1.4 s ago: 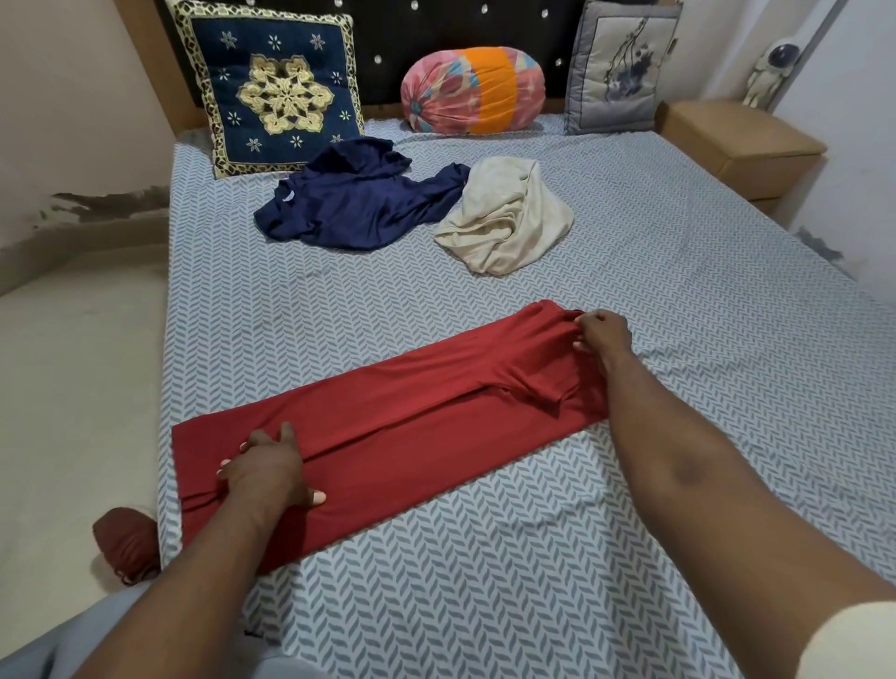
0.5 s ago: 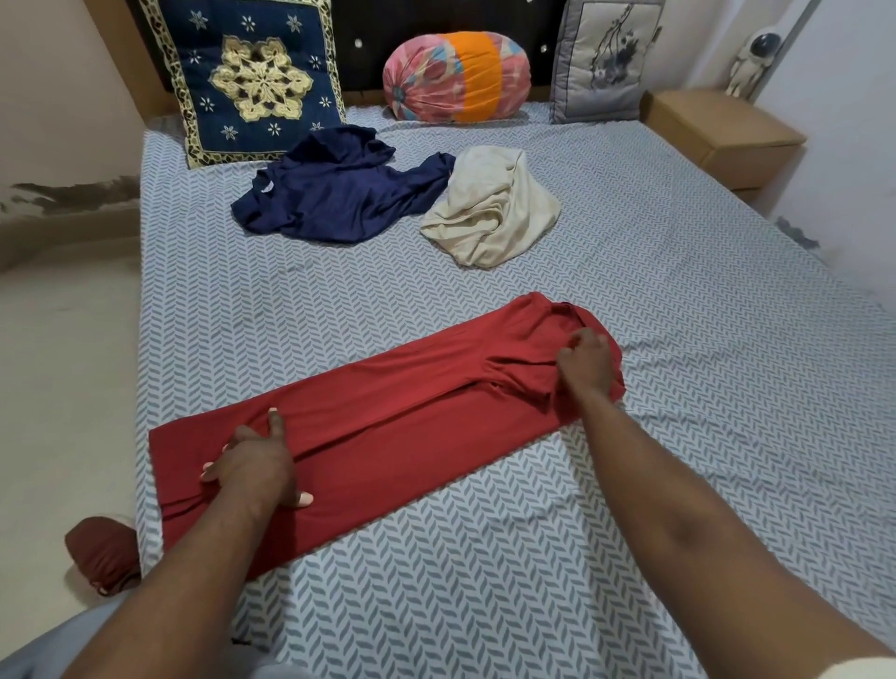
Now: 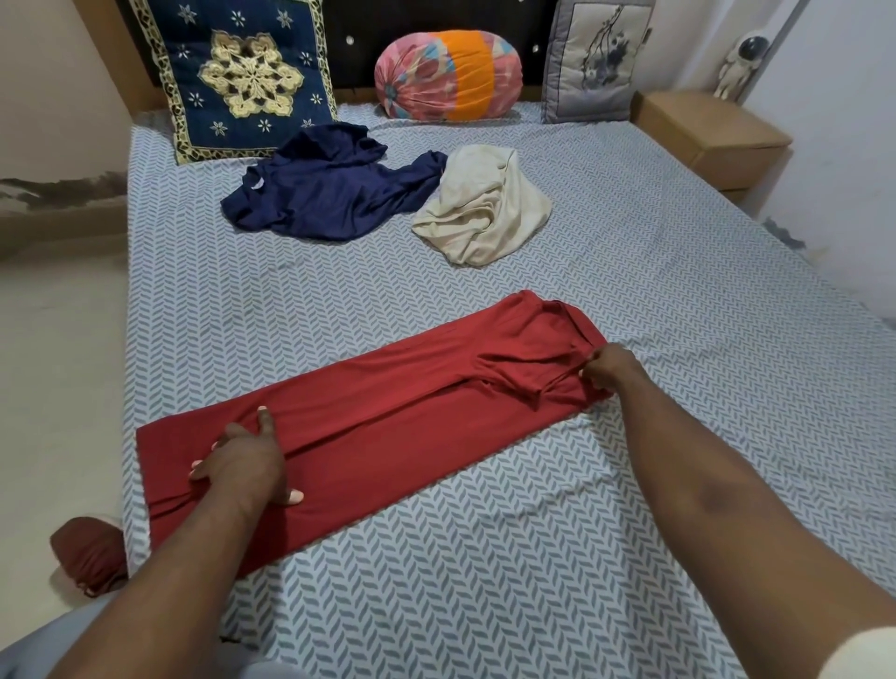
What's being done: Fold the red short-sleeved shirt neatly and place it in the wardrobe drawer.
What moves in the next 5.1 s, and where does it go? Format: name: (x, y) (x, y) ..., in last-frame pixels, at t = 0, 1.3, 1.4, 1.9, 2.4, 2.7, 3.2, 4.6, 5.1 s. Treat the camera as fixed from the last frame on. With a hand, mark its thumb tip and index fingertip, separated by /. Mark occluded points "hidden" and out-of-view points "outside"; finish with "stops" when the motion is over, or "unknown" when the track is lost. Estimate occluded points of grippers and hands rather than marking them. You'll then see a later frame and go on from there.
red polo shirt: (378, 424) (379, 425) (380, 425) (383, 422) (407, 420) (408, 417) (407, 415) (441, 397) (434, 405)
left hand: (304, 498)/(259, 404) (303, 497)/(257, 403) (304, 500)/(256, 405) (307, 490)/(262, 412) (234, 526)/(171, 480) (194, 546)/(157, 540) (211, 523)/(209, 513) (310, 526)/(313, 479) (296, 493)/(254, 488)
right hand: (587, 375)/(587, 379) (563, 351)/(559, 344) (573, 359)/(565, 358) (532, 347)/(543, 340) (330, 430)/(318, 419) (175, 464)/(192, 443) (139, 461)/(183, 423) (263, 414)/(248, 396) (315, 400)/(313, 379)

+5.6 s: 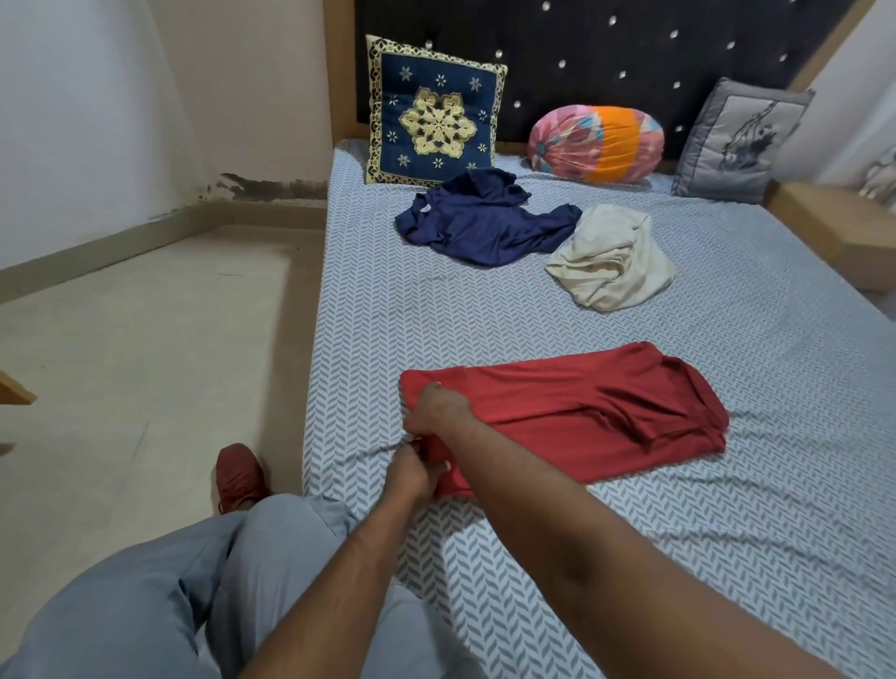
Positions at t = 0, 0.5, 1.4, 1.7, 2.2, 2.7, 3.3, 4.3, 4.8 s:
red polo shirt: (563, 417) (470, 433) (515, 434) (523, 435) (523, 437) (524, 438) (519, 437) (511, 441) (452, 460)
left hand: (453, 467)/(437, 450) (262, 466)/(277, 453) (463, 477)/(439, 439) (460, 482)/(456, 441) (469, 479)/(457, 434) (502, 454)/(495, 407) (486, 433)/(462, 396) (442, 467)/(439, 463) (434, 517)/(433, 457)
right hand: (409, 422)/(438, 389) (271, 385)/(276, 375) (560, 408)/(537, 371) (576, 409)/(557, 378) (600, 439)/(593, 387) (549, 431)/(554, 397) (568, 368)/(570, 366) (568, 407)/(572, 411) (551, 427)/(550, 420)

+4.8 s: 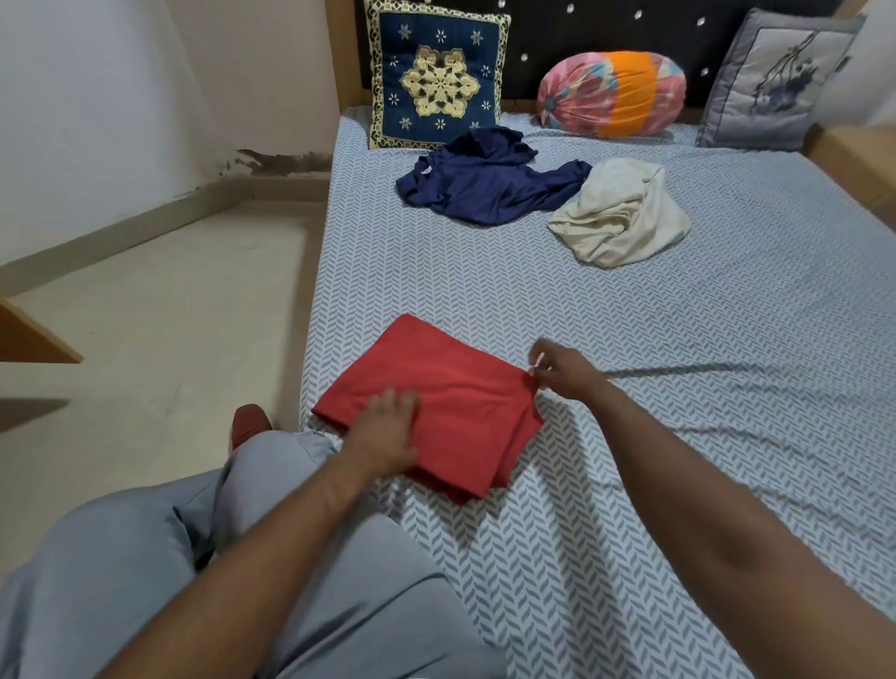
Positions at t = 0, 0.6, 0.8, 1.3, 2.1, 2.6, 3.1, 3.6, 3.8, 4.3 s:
red polo shirt: (434, 403) (429, 400) (432, 395) (479, 381) (495, 452) (491, 470) (489, 467) stops
left hand: (413, 452)/(415, 399) (457, 477)/(463, 440) (448, 458)/(450, 433) (383, 369)/(406, 354) (455, 505)/(432, 482) (419, 457)/(397, 465) (431, 382)/(430, 382) (429, 368)/(423, 361) (431, 365)/(417, 362) (435, 408)/(437, 417)
right hand: (536, 376)/(533, 368) (526, 391)/(507, 382) (535, 373)/(519, 363) (577, 326)/(578, 332) (540, 497)/(566, 498) (549, 457)/(576, 466) (551, 398)/(550, 393) (566, 388)/(569, 380) (557, 387)/(568, 383) (558, 417)/(565, 423)

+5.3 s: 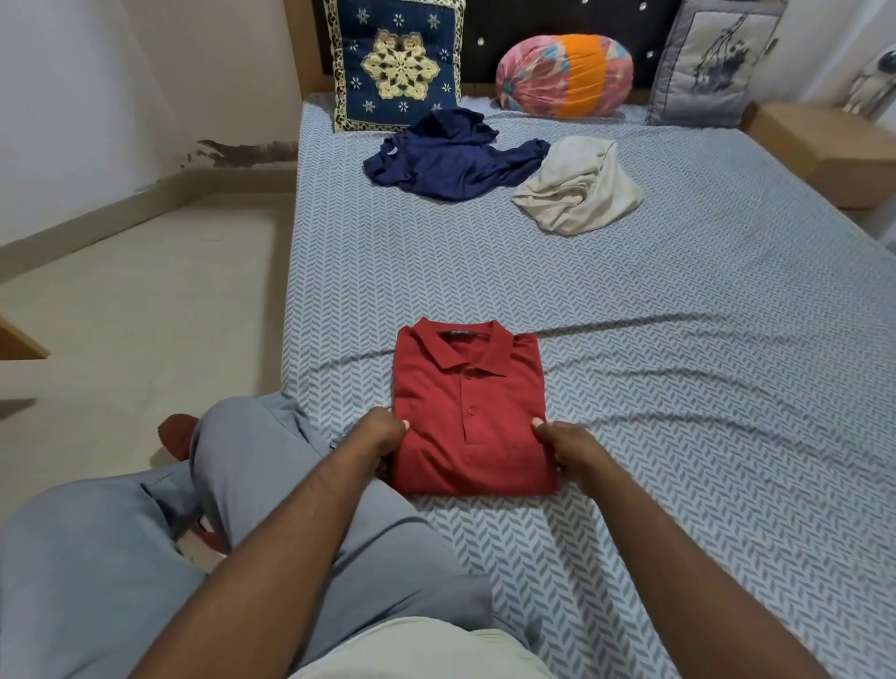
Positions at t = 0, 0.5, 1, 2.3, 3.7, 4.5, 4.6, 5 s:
left hand: (409, 423)/(396, 427) (407, 384)/(392, 392) (410, 333)/(408, 340) (433, 363)/(396, 336) (434, 427)/(429, 403) (430, 401)/(407, 344) (428, 405)/(423, 356) (440, 423)/(421, 363)
right hand: (531, 423)/(537, 441) (536, 359)/(545, 370) (511, 340)/(516, 358) (489, 310)/(493, 307) (515, 413)/(536, 385) (512, 409)/(528, 351) (509, 411)/(515, 362) (515, 422)/(511, 372)

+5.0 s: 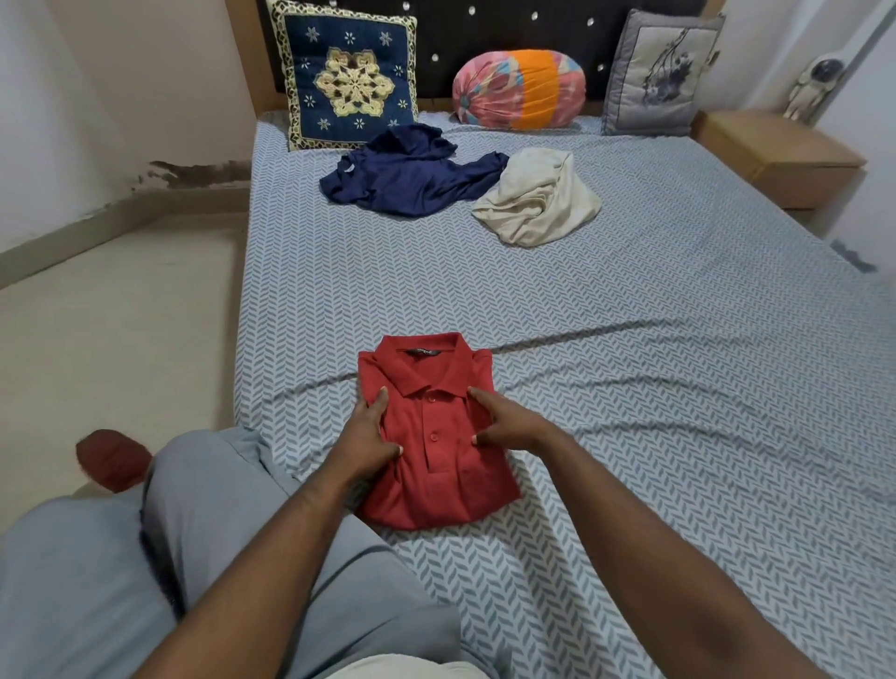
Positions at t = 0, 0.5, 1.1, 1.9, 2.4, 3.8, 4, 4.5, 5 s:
red polo shirt: (434, 433) (404, 409) (152, 320) hidden hidden hidden hidden hidden hidden
left hand: (401, 449)/(380, 387) (364, 419)/(356, 356) (122, 338)/(116, 270) unknown
right hand: (478, 443)/(473, 390) (456, 418)/(444, 353) (249, 336)/(231, 272) outside unknown

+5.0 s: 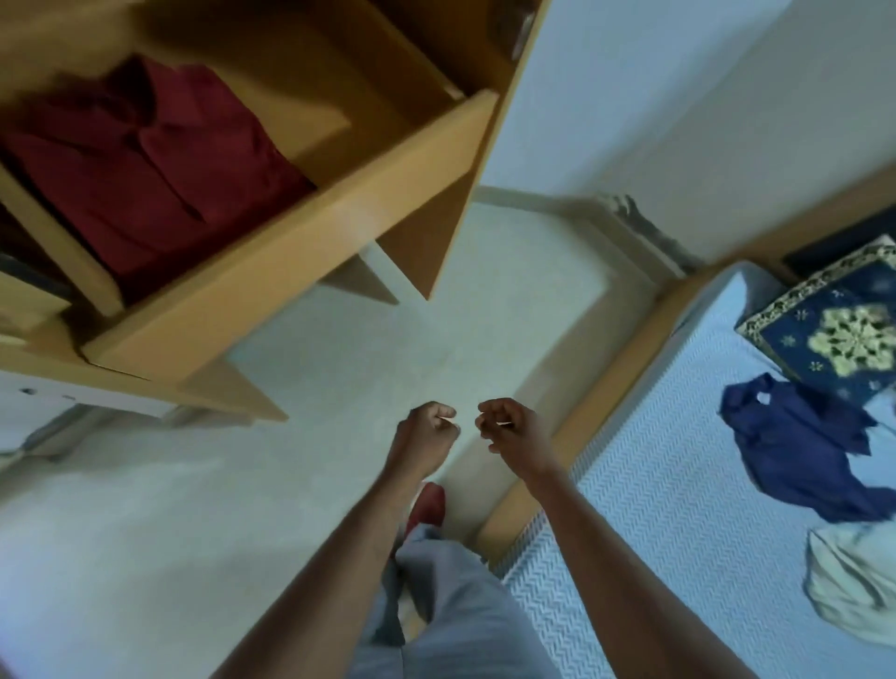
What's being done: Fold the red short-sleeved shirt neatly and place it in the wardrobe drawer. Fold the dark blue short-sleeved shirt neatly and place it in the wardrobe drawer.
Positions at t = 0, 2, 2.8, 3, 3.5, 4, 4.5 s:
dark blue shirt: (801, 448) (793, 464) (678, 592) (670, 607) (663, 594) (656, 603) (689, 621)
left hand: (455, 427)/(455, 415) (641, 528)/(667, 488) (608, 568)/(603, 553) (591, 559)/(598, 568) (585, 570)/(604, 571) (602, 573)/(603, 581) (669, 596)/(670, 588)
right hand: (479, 419)/(479, 412) (738, 488)/(744, 484) (644, 643)/(644, 646) (647, 676)/outside (616, 583)/(621, 575) (650, 631)/(644, 634) (640, 601)/(645, 585)

